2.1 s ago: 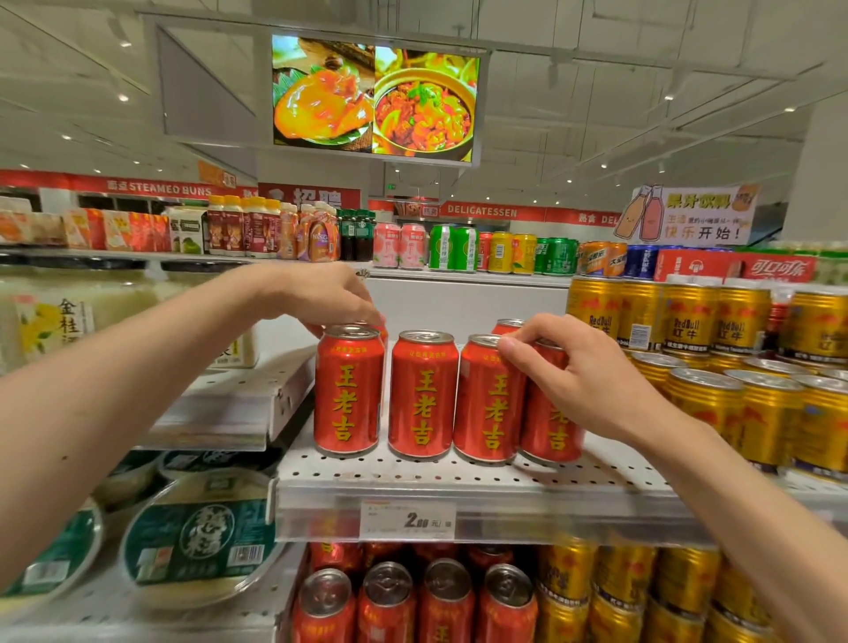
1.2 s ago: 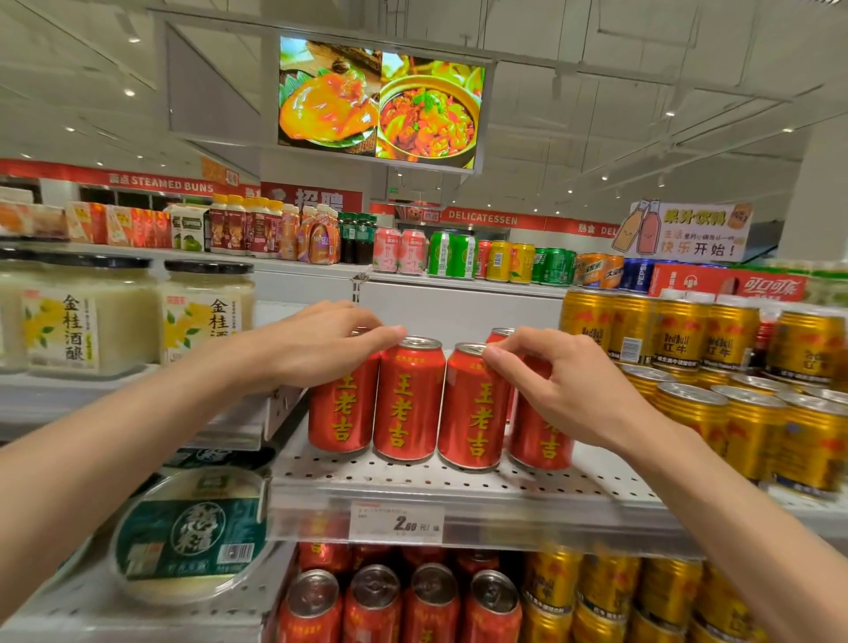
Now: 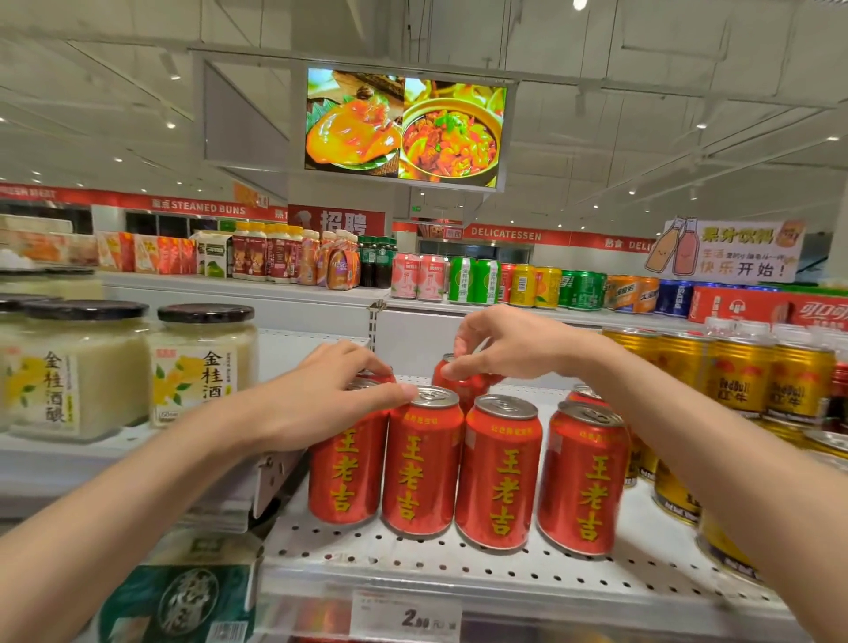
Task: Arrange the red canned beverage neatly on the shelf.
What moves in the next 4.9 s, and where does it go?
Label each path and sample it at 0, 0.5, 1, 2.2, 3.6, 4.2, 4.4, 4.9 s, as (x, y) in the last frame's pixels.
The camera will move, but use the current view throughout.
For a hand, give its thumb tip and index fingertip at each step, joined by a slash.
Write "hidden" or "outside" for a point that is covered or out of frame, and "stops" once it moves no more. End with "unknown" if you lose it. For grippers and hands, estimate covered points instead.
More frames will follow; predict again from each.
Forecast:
red Wanglaoji can: (460, 384) (429, 385) stops
red Wanglaoji can: (584, 396) (584, 396) (584, 396) (574, 398) (485, 387) stops
left hand: (415, 385)/(402, 373) (421, 386)/(401, 376) (435, 378)/(425, 359) (441, 384)/(438, 378) (442, 385)/(434, 387) (448, 381)/(434, 382) (454, 424)/(432, 395) (437, 439)/(427, 389)
right hand: (441, 369)/(459, 359) (428, 354)/(421, 368) (541, 371)/(537, 371) (565, 405)/(537, 388) (577, 468)/(546, 402) (496, 469)/(492, 393) (487, 466)/(498, 394) (529, 452)/(546, 373)

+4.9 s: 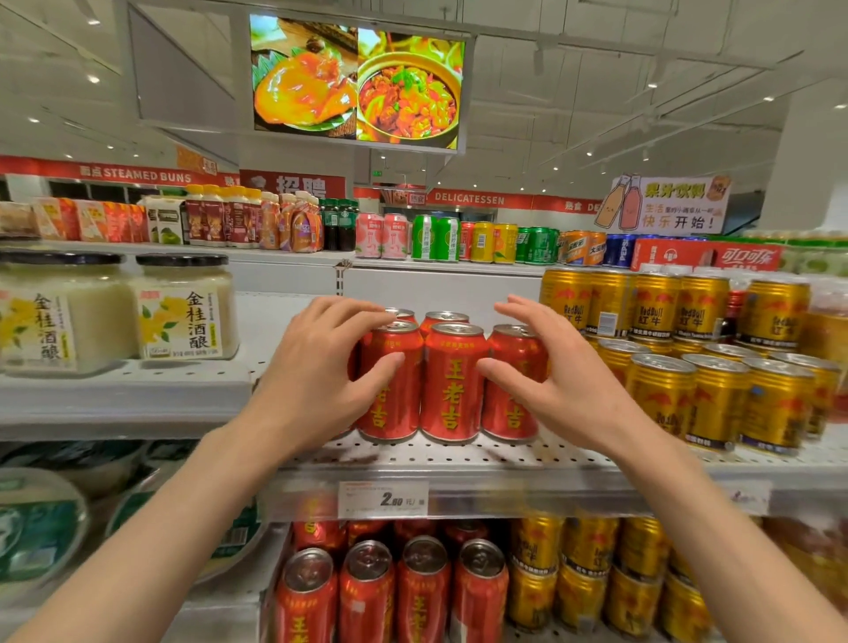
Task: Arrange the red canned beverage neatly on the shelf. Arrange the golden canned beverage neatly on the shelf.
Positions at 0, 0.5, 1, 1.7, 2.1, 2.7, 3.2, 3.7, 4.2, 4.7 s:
gold Red Bull can: (660, 400) (660, 400) (660, 400) (660, 400) (631, 404) (608, 400) (608, 400) (617, 403) (604, 397) (602, 397)
gold Red Bull can: (620, 365) (620, 365) (620, 365) (620, 365) (620, 365) (623, 380) (633, 332) (609, 319) stops
left hand: (402, 354)/(393, 319) (450, 506)/(449, 461) (634, 519)/(627, 488) (720, 422)/(670, 343) (674, 408)/(644, 350) (646, 409)/(615, 346) (650, 411)/(589, 330) (648, 407)/(626, 335) (641, 398)/(597, 323) (634, 403)/(601, 330)
right hand: (479, 361)/(493, 300) (612, 510)/(604, 467) (774, 527)/(752, 496) (802, 413)/(794, 393) (720, 375)/(708, 373) (633, 358)/(641, 348) (643, 312)/(650, 300) (639, 289)/(629, 280) (633, 291)/(625, 278) (711, 386)/(680, 338)

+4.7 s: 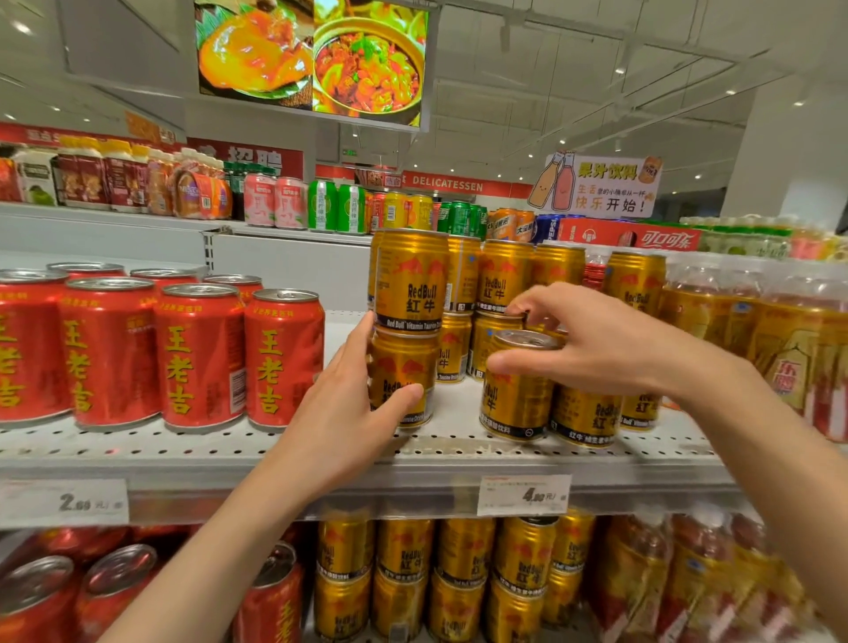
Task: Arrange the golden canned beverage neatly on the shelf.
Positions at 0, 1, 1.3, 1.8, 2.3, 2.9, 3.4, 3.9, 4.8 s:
gold Red Bull can: (519, 384) (469, 374) stops
gold Red Bull can: (586, 398) (586, 398) (589, 389) (588, 390) (531, 375) (530, 374) (548, 373) stops
gold Red Bull can: (640, 398) (640, 398) (640, 398) (640, 398) (640, 398) (640, 398) (671, 379) (667, 381) (677, 385)
gold Red Bull can: (575, 349) (575, 349) (575, 349) (575, 349) (575, 349) (575, 349) (575, 349) (575, 349) (592, 368)
left hand: (422, 383)/(393, 297) (422, 382)/(389, 298) (426, 385)/(390, 300) (428, 385)/(397, 300) (426, 384)/(393, 301) (426, 390)/(376, 292) (550, 378)/(533, 325) (582, 369)/(560, 327) (575, 369)/(560, 327)
right hand: (486, 363)/(497, 310) (470, 368)/(465, 308) (562, 379)/(554, 325) (565, 387)/(556, 327) (520, 373)/(525, 343) (528, 368)/(525, 339) (600, 340)/(583, 309) (606, 370)/(586, 317) (587, 352)/(603, 338)

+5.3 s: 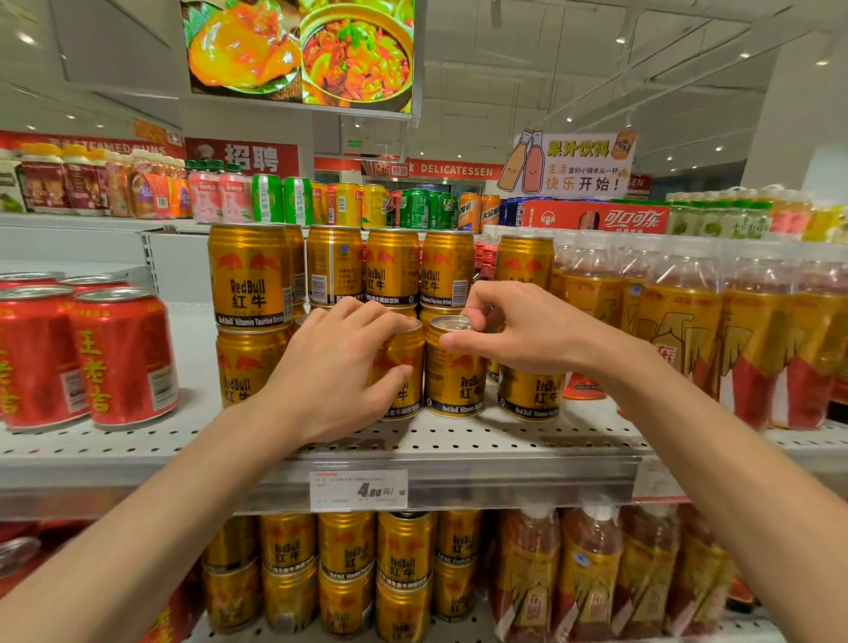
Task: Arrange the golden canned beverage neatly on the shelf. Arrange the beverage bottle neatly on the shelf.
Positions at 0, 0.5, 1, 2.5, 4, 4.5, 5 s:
gold Red Bull can: (454, 365) (459, 366) (461, 367) (504, 367) stops
left hand: (416, 362)/(419, 317) (426, 365)/(420, 319) (477, 363)/(452, 321) (386, 372)/(385, 321) (777, 570)/(782, 542) (667, 331)/(654, 290) (609, 296)/(611, 219)
right hand: (440, 336)/(478, 331) (508, 334)/(506, 316) (504, 356)/(502, 320) (466, 362)/(481, 306) outside (820, 314)/(815, 278) (703, 258)/(678, 235)

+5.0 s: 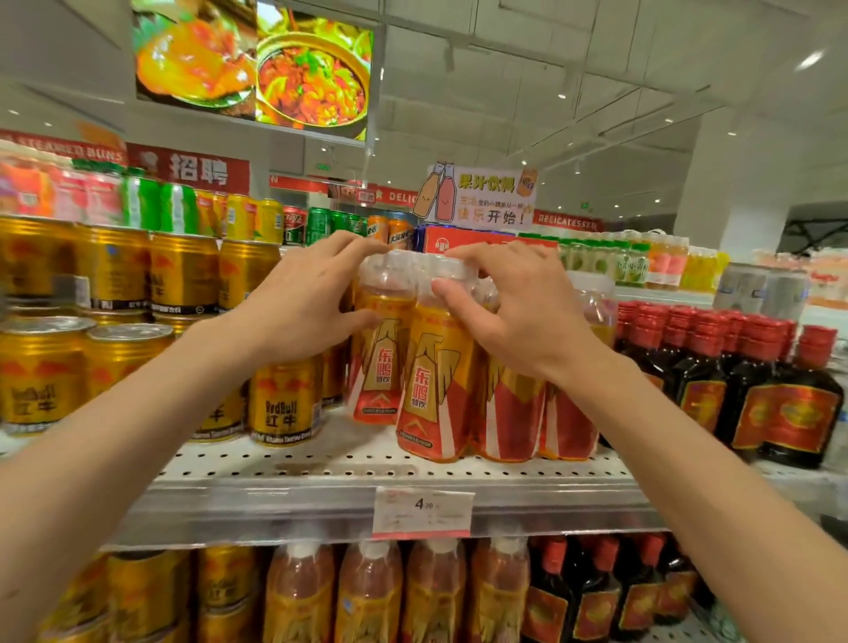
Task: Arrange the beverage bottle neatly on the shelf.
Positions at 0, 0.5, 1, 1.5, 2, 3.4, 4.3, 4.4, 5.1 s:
amber Dongpeng drink bottle: (439, 361) (439, 361) (428, 358) (426, 360) (403, 359) (402, 365) (393, 355) stops
amber Dongpeng drink bottle: (510, 369) (510, 369) (510, 369) (500, 366) (481, 363) stops
amber Dongpeng drink bottle: (576, 371) (576, 371) (576, 371) (576, 371) (576, 371) (545, 365) (528, 362) stops
left hand: (385, 315)/(390, 237) (359, 322)/(362, 270) (435, 327)/(414, 264) (453, 323)/(421, 262) (428, 316)/(404, 248) (472, 274)/(454, 248) (439, 362)/(375, 304) (431, 361)/(374, 307) (432, 364)/(368, 301)
right hand: (438, 277)/(446, 257) (435, 273)/(440, 248) (428, 270)/(417, 246) (484, 284)/(490, 255) (463, 301)/(472, 251) (532, 315)/(583, 269) (509, 366)/(562, 330) (505, 366)/(556, 329) (507, 373)/(567, 325)

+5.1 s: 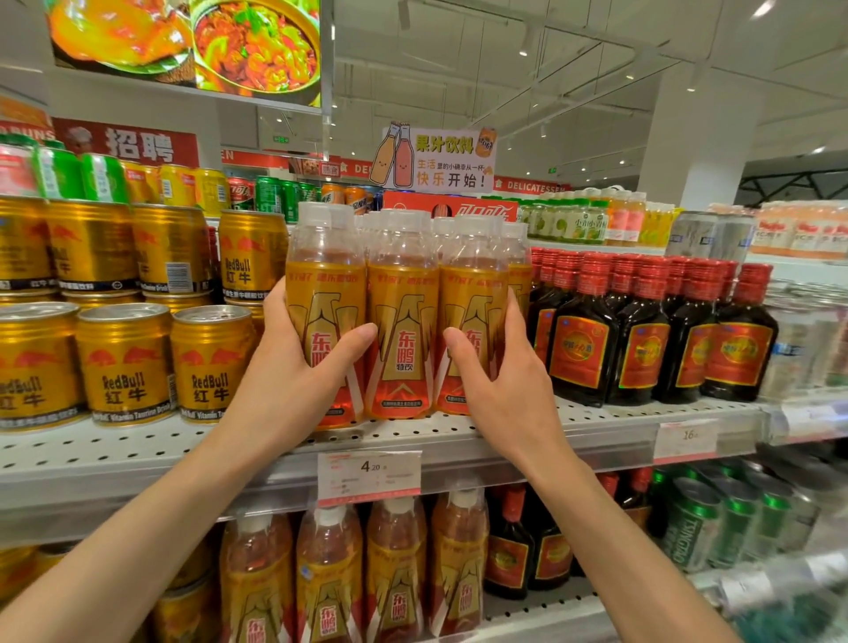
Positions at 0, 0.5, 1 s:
left hand: (369, 323)/(299, 263) (397, 368)/(296, 267) (387, 364)/(277, 257)
right hand: (448, 327)/(512, 276) (447, 346)/(508, 289) (453, 354)/(515, 296)

